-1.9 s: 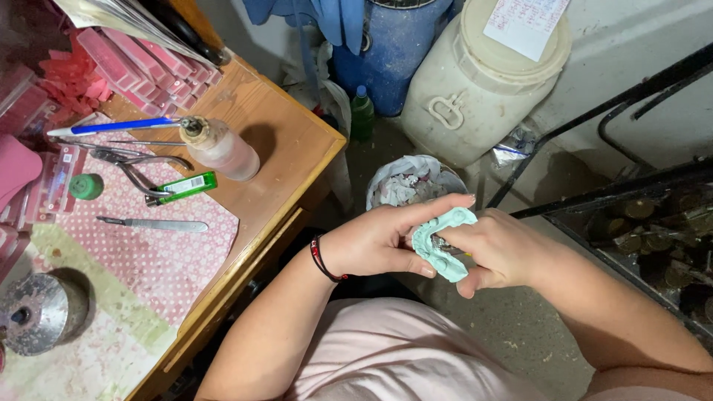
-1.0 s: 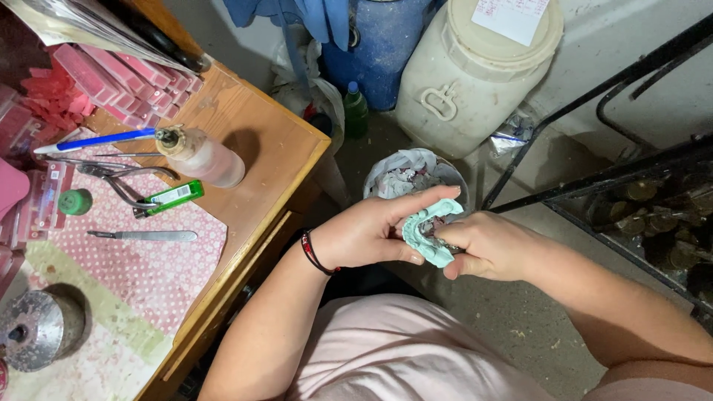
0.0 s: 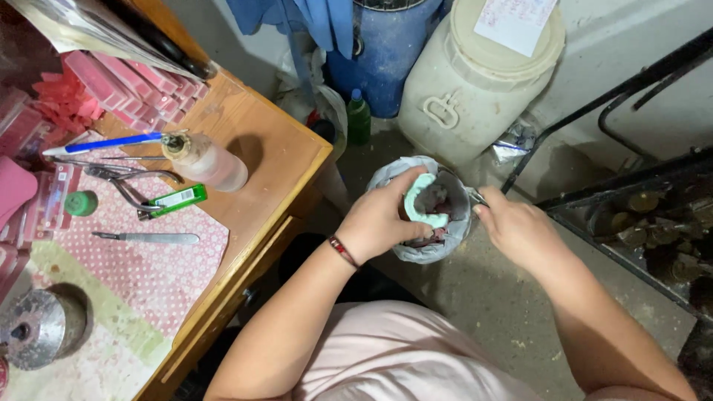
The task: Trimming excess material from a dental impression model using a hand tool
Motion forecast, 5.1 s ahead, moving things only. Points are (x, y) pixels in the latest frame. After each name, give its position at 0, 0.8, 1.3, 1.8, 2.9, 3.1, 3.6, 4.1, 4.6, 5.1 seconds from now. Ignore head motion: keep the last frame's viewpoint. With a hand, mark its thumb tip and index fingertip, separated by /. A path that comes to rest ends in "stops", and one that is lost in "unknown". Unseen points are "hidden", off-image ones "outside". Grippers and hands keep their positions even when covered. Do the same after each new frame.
U-shaped green dental model: (413, 206) (405, 248) (408, 250) (403, 245) (400, 227) (399, 229) (400, 234) stops
yellow utility knife: (475, 197) (449, 207) (446, 206) (432, 205) (420, 197) (431, 195) (423, 199) (416, 202) (425, 198) (434, 193)
left hand: (432, 233)/(424, 167) (426, 282)/(420, 188) (430, 284)/(420, 201) (427, 273)/(412, 198) (421, 251)/(407, 181) (420, 253)/(407, 185) (426, 258)/(408, 187) (420, 259)/(403, 191) (417, 260)/(403, 187) (416, 263)/(407, 191)
right hand: (476, 215)/(480, 206) (419, 222)/(445, 202) (416, 228)/(442, 206) (407, 222)/(429, 209) (401, 207)/(422, 214) (410, 208)/(433, 202) (410, 214)/(435, 206) (403, 212)/(426, 216) (398, 213)/(424, 221) (400, 213)/(425, 226)

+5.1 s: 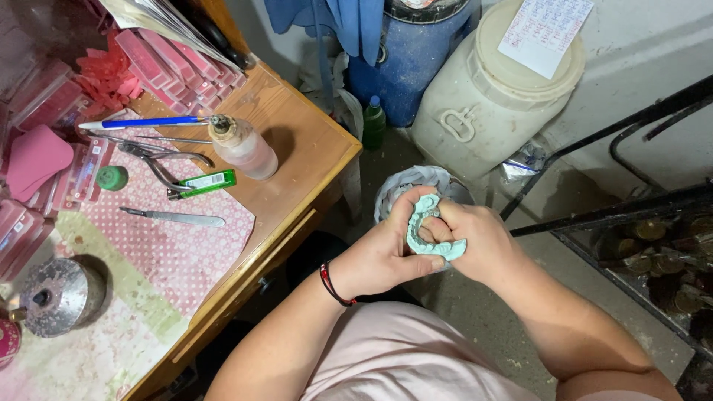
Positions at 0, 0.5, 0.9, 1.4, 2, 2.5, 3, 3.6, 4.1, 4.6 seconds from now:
U-shaped green dental model: (421, 238) (425, 221) (425, 229) (431, 254) (435, 249) (432, 249) (418, 253) (415, 251) stops
yellow utility knife: (458, 198) (466, 195) (477, 179) (482, 209) (464, 218) (457, 216) (470, 196) (452, 214) (447, 214) (437, 214)
left hand: (439, 264)/(435, 193) (446, 246)/(443, 171) (449, 254)/(439, 173) (452, 286)/(443, 198) (428, 265)/(437, 200) (424, 265)/(434, 202) (443, 285)/(429, 197) (439, 284)/(426, 198) (440, 279)/(426, 197) (437, 276)/(427, 197)
right hand: (424, 215)/(447, 229) (451, 203)/(479, 205) (473, 191)/(474, 173) (453, 225)/(452, 205) (442, 225)/(442, 208) (441, 224)/(438, 206) (466, 205)/(452, 197) (441, 234)/(466, 227) (432, 227)/(464, 227) (431, 226)/(456, 233)

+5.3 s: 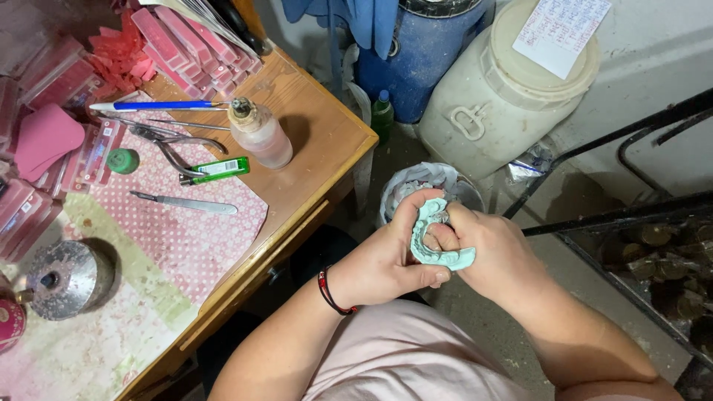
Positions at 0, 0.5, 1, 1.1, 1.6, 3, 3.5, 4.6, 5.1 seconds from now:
yellow utility knife: hidden hidden (469, 192) (470, 197) (460, 205) (446, 216) stops
left hand: (442, 273)/(442, 196) (444, 281)/(449, 204) (454, 270)/(448, 181) (456, 273)/(450, 183) (458, 273)/(448, 186) (444, 272)/(443, 194) (445, 274)/(448, 196) stops
right hand: (432, 227)/(455, 232) (432, 231)/(458, 243) (473, 205)/(474, 187) (472, 209)/(464, 193) (453, 218)/(459, 204) (443, 225)/(461, 240) (443, 228)/(459, 256) (452, 223)/(469, 241) (445, 227)/(460, 250)

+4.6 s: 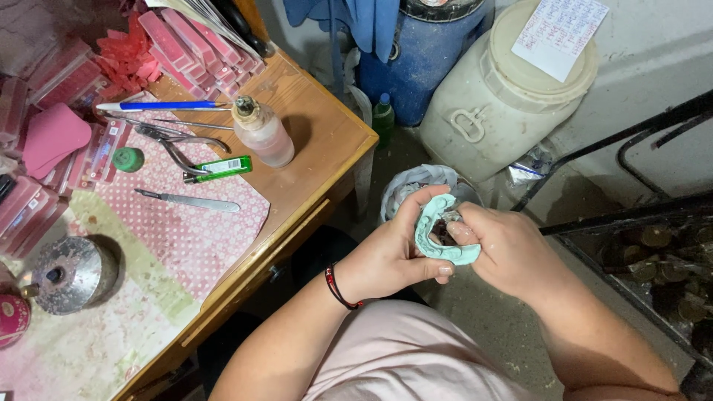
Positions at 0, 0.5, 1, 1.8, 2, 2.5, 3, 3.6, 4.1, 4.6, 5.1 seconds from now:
U-shaped green dental model: (428, 242) (426, 243) (422, 244) (438, 246) (427, 234) (453, 233) (456, 246) (459, 257) (442, 260) (486, 232) (490, 208)
yellow utility knife: (451, 216) (447, 219) (459, 219) (498, 241) (496, 241) (480, 267) (485, 262) (512, 246) (504, 250) (535, 249) (523, 196)
left hand: (452, 271)/(450, 192) (449, 273)/(448, 193) (442, 279)/(448, 191) (444, 258)/(458, 190) (445, 261)/(432, 174) (432, 245)/(422, 199) (443, 257)/(427, 204) (431, 241)/(433, 205) (402, 227)/(419, 215) (434, 204)/(440, 189) (417, 225)/(411, 231)
right hand: (451, 223)/(468, 240) (444, 226)/(460, 249) (454, 220)/(453, 238) (482, 245)/(473, 207) (459, 253)/(458, 223) (495, 224)/(464, 214) (493, 221)/(463, 197) (493, 240)/(488, 210) (477, 250)/(472, 223) (522, 212)/(510, 195) (512, 211)/(515, 195)

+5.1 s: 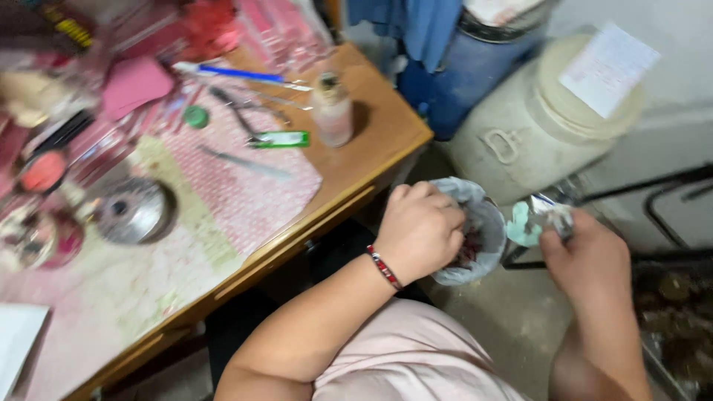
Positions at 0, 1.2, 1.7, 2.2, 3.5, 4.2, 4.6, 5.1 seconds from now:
U-shaped green dental model: (521, 226) (16, 352) (12, 359) stops
yellow utility knife: (559, 218) (208, 254) (248, 221) hidden hidden hidden hidden hidden
left hand: (456, 226)/(449, 232) (50, 369)/(3, 378) outside outside outside outside outside outside
right hand: (547, 230)/(551, 216) (236, 241)/(219, 219) (272, 220)/(247, 187) unknown

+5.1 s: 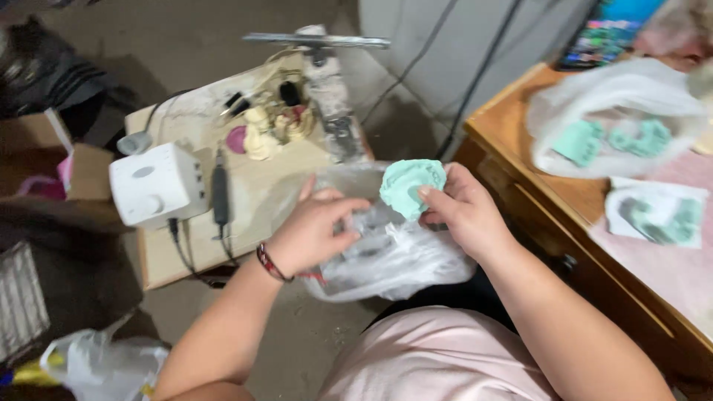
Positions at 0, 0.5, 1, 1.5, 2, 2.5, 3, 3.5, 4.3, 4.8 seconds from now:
round full-palate green dental model: (411, 187) (687, 340) outside outside stops
clear plastic bag: (373, 239) (552, 325) (606, 371) outside outside outside outside outside outside outside
small green plaster fragment: hidden hidden (607, 357) outside outside outside outside outside outside outside
left hand: (357, 239)/(370, 206) (527, 326)/(587, 342) (567, 357)/(605, 340) outside outside outside outside outside outside outside
right hand: (420, 190)/(425, 184) (706, 347)/outside outside outside outside outside outside outside outside outside

